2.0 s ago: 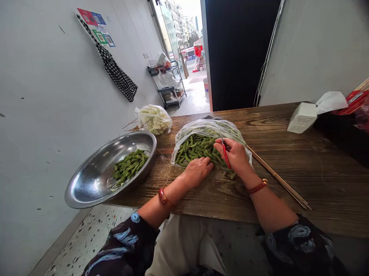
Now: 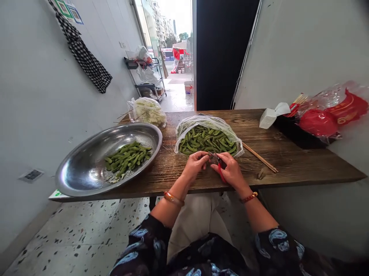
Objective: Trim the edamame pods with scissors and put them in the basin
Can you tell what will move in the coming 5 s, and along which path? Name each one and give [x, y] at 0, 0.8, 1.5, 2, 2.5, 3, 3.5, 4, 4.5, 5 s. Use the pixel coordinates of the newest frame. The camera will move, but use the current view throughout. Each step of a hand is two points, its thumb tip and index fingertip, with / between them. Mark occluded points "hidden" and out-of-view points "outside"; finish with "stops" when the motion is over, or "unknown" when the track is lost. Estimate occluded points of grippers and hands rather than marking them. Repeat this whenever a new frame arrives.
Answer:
left hand: [211, 155]/[211, 156] [211, 161]/[212, 161] [209, 160]/[210, 161] [205, 156]/[203, 156] [211, 161]/[212, 160] [209, 163]/[212, 163] [207, 159]/[207, 159] [210, 160]/[208, 161] [210, 161]/[210, 161] [206, 157]/[203, 157]

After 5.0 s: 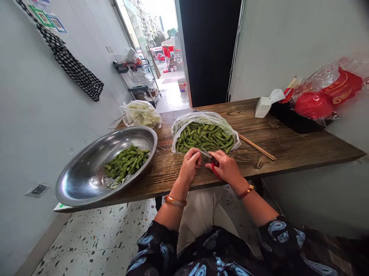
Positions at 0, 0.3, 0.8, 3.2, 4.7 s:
red-handled scissors: [212, 161] [218, 165] [229, 159] [216, 142] [204, 141]
green edamame pod: [199, 153] [180, 154] [187, 172] hidden hidden
left hand: [202, 154]/[200, 154] [181, 149]/[179, 152] [185, 178]/[185, 177] [195, 136]/[194, 139] [200, 134]/[199, 137]
right hand: [206, 165]/[207, 153] [218, 165]/[216, 153] [227, 157]/[228, 148] [211, 143]/[212, 135] [201, 145]/[198, 137]

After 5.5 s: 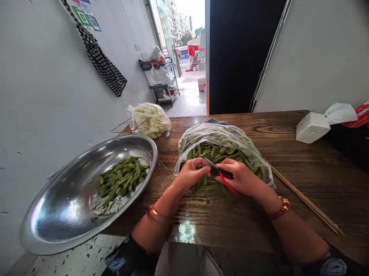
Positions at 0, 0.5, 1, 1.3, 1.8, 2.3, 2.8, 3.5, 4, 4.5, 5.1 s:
red-handled scissors: [221, 174] [222, 171] [223, 172] [223, 172] [220, 173] [221, 173] [220, 171] [226, 167] [227, 166] [224, 170] [229, 166]
green edamame pod: [211, 169] [202, 157] [205, 160] [208, 161] [205, 161] [208, 162] [205, 163] hidden hidden hidden hidden
green edamame pod: hidden hidden hidden hidden hidden hidden hidden [205, 163] [204, 164] [212, 167] [215, 169]
left hand: [215, 167]/[211, 169] [198, 154]/[193, 156] [203, 158]/[198, 159] [204, 159]/[200, 160] [203, 157]/[198, 159] [206, 159]/[202, 161] [203, 156]/[199, 160] [207, 167]/[208, 161] [208, 164]/[205, 163] [213, 165]/[210, 166] [218, 173]/[214, 174]
right hand: [217, 177]/[214, 173] [215, 174]/[214, 159] [213, 176]/[214, 159] [213, 176]/[214, 159] [213, 176]/[212, 163] [213, 176]/[213, 161] [214, 176]/[212, 164] [218, 167]/[219, 156] [219, 166]/[220, 155] [216, 171]/[214, 164] [218, 168]/[218, 163]

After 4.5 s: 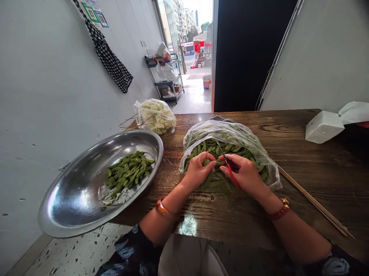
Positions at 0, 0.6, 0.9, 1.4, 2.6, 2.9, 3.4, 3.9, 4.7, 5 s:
red-handled scissors: [229, 167] [234, 163] [234, 162] [226, 167] [231, 166] [231, 166] [232, 164] [230, 167] [223, 173] [224, 173]
left hand: [218, 162]/[215, 163] [223, 169]/[219, 171] [222, 165]/[218, 168] [221, 166]/[218, 170] [223, 166]/[217, 169] [223, 169]/[220, 171] [224, 172]/[223, 172] [215, 158]/[212, 160] [219, 163]/[218, 164] [218, 163]/[217, 166]
right hand: [221, 168]/[219, 160] [224, 164]/[223, 159] [223, 164]/[222, 160] [220, 170]/[219, 164] [220, 166]/[221, 163] [221, 168]/[222, 163] [222, 166]/[224, 164] [221, 168]/[222, 158] [216, 175]/[215, 166] [217, 175]/[216, 167]

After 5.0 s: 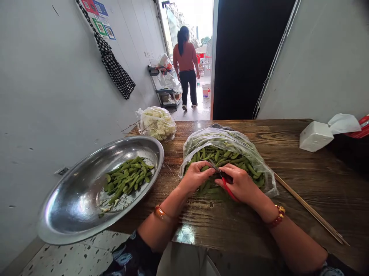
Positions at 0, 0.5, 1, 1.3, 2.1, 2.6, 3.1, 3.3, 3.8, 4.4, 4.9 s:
red-handled scissors: [223, 179] [224, 179] [228, 174] [225, 179] [223, 178] [223, 178] [237, 169] [235, 170] [234, 172] [229, 175] [225, 178]
green edamame pod: [211, 169] [212, 169] [209, 165] [208, 164] [210, 168] [211, 164] [198, 172] hidden hidden hidden hidden
left hand: [218, 169]/[217, 172] [218, 169]/[215, 173] [212, 162]/[209, 165] [210, 161]/[207, 163] [215, 165]/[213, 168] [214, 164]/[210, 168] [205, 157]/[201, 161] [208, 162]/[208, 164] [205, 170]/[207, 171] [211, 164]/[214, 163] [216, 168]/[213, 170]
right hand: [216, 181]/[216, 173] [217, 181]/[216, 177] [219, 175]/[218, 172] [216, 180]/[217, 172] [215, 181]/[216, 172] [216, 180]/[216, 174] [226, 168]/[225, 164] [225, 169]/[224, 164] [224, 170]/[223, 165] [219, 175]/[219, 168] [218, 181]/[218, 170]

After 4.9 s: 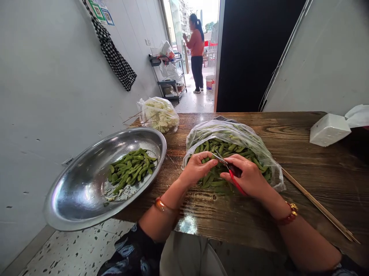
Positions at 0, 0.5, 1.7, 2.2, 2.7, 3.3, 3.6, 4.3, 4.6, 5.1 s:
red-handled scissors: [229, 171] [230, 171] [232, 169] [231, 169] [230, 170] [230, 172] [238, 164] [238, 166] stops
green edamame pod: [214, 159] [219, 163] [216, 159] [209, 157] [219, 161] [210, 157] [202, 164] hidden hidden hidden
green edamame pod: hidden hidden hidden hidden hidden hidden hidden hidden [206, 158] [213, 161]
left hand: [220, 161]/[217, 163] [225, 165]/[225, 166] [217, 157]/[214, 159] [213, 155]/[210, 155] [221, 160]/[218, 162] [214, 153]/[211, 157] [211, 153]/[206, 157] [207, 168]/[209, 169] [214, 162]/[211, 163] [219, 161]/[220, 160]
right hand: [221, 174]/[221, 163] [221, 175]/[221, 162] [222, 171]/[223, 162] [221, 172]/[222, 161] [220, 174]/[222, 162] [221, 172]/[221, 167] [228, 165]/[227, 159] [227, 165]/[227, 159] [227, 165]/[226, 158] [224, 168]/[224, 161]

